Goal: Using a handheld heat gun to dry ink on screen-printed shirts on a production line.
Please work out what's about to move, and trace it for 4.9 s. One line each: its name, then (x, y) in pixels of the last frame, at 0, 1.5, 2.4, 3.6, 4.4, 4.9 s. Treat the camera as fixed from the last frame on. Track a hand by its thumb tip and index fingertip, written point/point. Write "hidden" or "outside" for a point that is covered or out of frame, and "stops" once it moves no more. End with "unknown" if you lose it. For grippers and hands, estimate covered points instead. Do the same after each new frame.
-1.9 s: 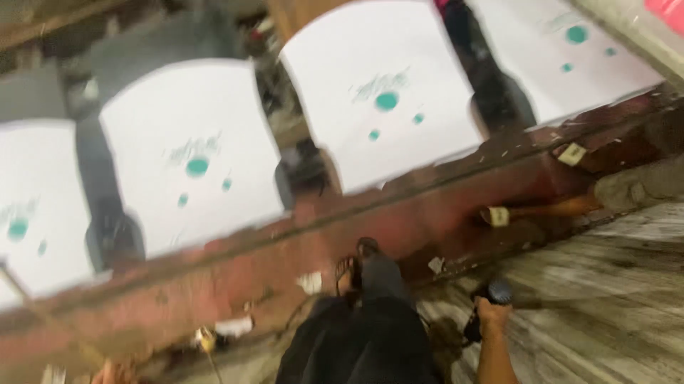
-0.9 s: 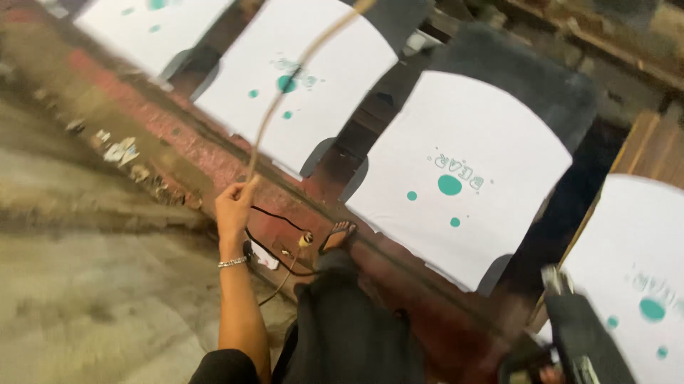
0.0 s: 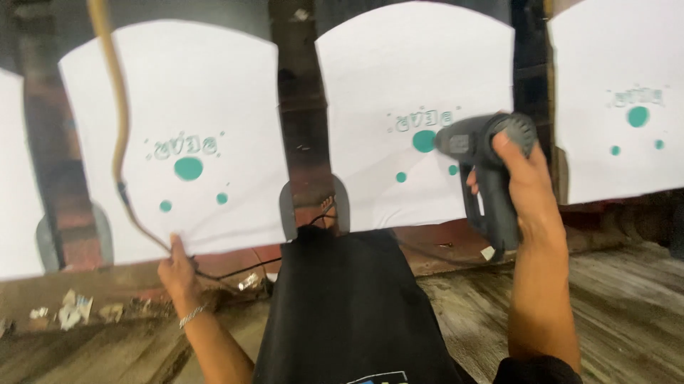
black heat gun: (489, 156) (501, 183) (486, 141) (446, 123) (502, 115) (520, 123)
tan power cable with black tape: (122, 192) (118, 199) (127, 199) (146, 197) (139, 199) (125, 201)
right hand: (495, 133)/(485, 132) (507, 173)/(504, 156) (497, 124)/(483, 133) (443, 93)/(446, 111) (515, 87)/(504, 98) (536, 98)/(519, 107)

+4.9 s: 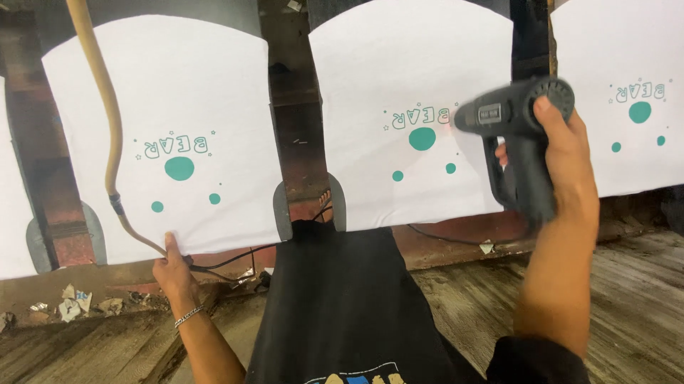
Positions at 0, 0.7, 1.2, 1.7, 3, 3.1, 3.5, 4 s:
black heat gun: (519, 124) (531, 168) (512, 175) (156, 214) (117, 223) (120, 216) (122, 175) (147, 181)
tan power cable with black tape: (115, 203) (107, 198) (100, 197) outside outside outside outside outside
left hand: (168, 234)/(176, 252) (165, 235)/(176, 249) (133, 252)/(132, 265) outside/(4, 287) outside/(1, 275) outside outside outside
right hand: (536, 98)/(519, 106) (547, 149)/(532, 132) (561, 177)/(561, 163) (147, 207)/(159, 167) (108, 206)/(128, 181) (110, 200)/(133, 177) (105, 165)/(141, 164) (135, 165)/(162, 165)

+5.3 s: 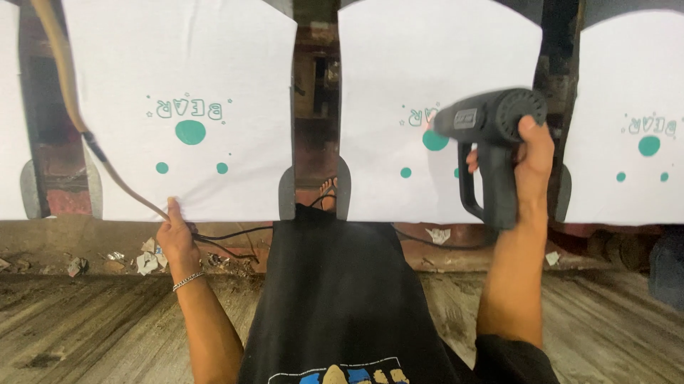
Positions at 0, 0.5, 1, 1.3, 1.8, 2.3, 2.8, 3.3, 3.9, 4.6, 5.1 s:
black heat gun: (492, 132) (457, 111) (465, 112) (483, 111) (499, 106) (523, 114) (538, 119) (544, 130) (531, 185) (516, 184) (307, 189)
tan power cable with black tape: (93, 145) (103, 142) (100, 146) (105, 144) (93, 148) (94, 148) (92, 143) (85, 144) (84, 142) (114, 153) (35, 136)
left hand: (171, 203)/(186, 218) (172, 201)/(189, 220) (173, 201)/(189, 220) (173, 202)/(190, 222) (171, 200)/(181, 220) (171, 200)/(179, 225) (171, 199)/(179, 222) (170, 201)/(182, 219) (170, 201)/(181, 222) (175, 199)/(192, 215) (65, 205)/(76, 217)
right hand: (522, 117)/(497, 105) (491, 93)/(460, 100) (487, 91)/(471, 96) (508, 97)/(493, 88) (531, 89)/(502, 98) (554, 95)/(535, 100) (576, 100)/(538, 103) (577, 121)/(543, 120) (565, 180)/(524, 177) (558, 189)/(559, 169) (337, 179)/(320, 147)

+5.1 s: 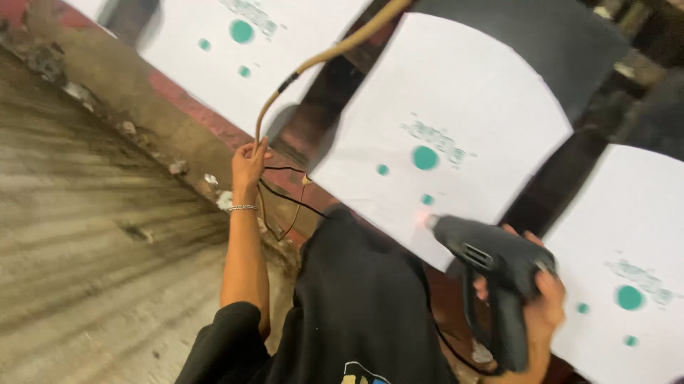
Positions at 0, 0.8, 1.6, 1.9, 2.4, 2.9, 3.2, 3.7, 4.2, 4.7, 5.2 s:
black heat gun: (497, 267) (394, 181) (439, 161) (446, 157) (453, 149) (460, 160) (456, 165) (454, 125) (429, 106) (457, 110) (473, 132)
tan power cable with black tape: (287, 82) (244, 46) (239, 47) (237, 43) (230, 41) (241, 43) (232, 45) (240, 43) (248, 51) stops
left hand: (268, 141)/(260, 151) (222, 92)/(222, 104) (221, 83)/(217, 102) stops
right hand: (545, 282)/(535, 242) (415, 180)/(426, 158) (466, 152)/(460, 159) (474, 149)/(468, 153) (481, 141)/(475, 147) (492, 152)/(483, 160) (493, 160)/(483, 165) (479, 111)/(472, 120) (454, 84)/(446, 101) (483, 95)/(478, 108) (508, 114)/(497, 126)

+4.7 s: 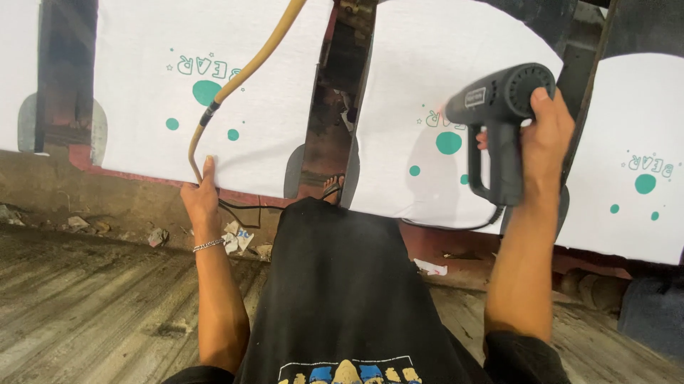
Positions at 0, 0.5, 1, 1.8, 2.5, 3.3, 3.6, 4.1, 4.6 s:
black heat gun: (500, 109) (520, 122) (544, 126) (555, 133) (537, 200) (477, 196) (278, 174) (202, 126) (148, 138)
tan power cable with black tape: (210, 113) (211, 112) (202, 112) (203, 111) (190, 107) (172, 105) (73, 96) outside outside
left hand: (210, 158)/(206, 179) (211, 158)/(207, 178) (210, 157)/(206, 175) (209, 159)/(207, 177) (207, 158)/(207, 175) (149, 166)/(125, 178) (39, 148)/(20, 170) outside outside
right hand: (531, 90)/(518, 99) (558, 100)/(539, 108) (581, 108)/(564, 115) (602, 112)/(581, 124) (572, 191)/(549, 175) (521, 197)/(505, 164) (299, 154)/(289, 131) (205, 107)/(220, 92) (142, 108)/(178, 101)

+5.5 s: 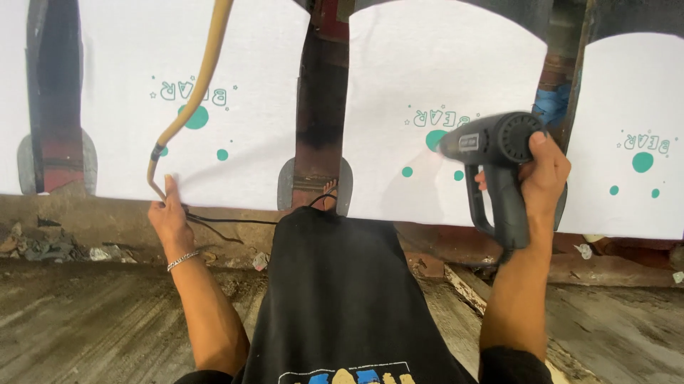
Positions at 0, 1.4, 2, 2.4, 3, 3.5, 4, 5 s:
black heat gun: (495, 154) (475, 138) (474, 122) (500, 111) (525, 116) (544, 118) (528, 159) (516, 205)
tan power cable with black tape: (157, 151) (152, 143) (167, 142) (158, 144) (152, 144) (146, 145) (141, 144) (177, 132)
left hand: (168, 181)/(176, 192) (171, 179)/(175, 189) (172, 172)/(172, 197) (169, 172)/(171, 194) (169, 173)/(170, 197) (169, 173)/(171, 195) (168, 174)/(171, 195) (169, 177)/(150, 197)
right hand: (528, 128)/(521, 118) (536, 114)/(515, 130) (508, 87)/(491, 110) (540, 86)/(521, 105) (564, 89)/(543, 112) (593, 88)/(564, 104) (570, 132)/(543, 146) (566, 195)/(534, 185)

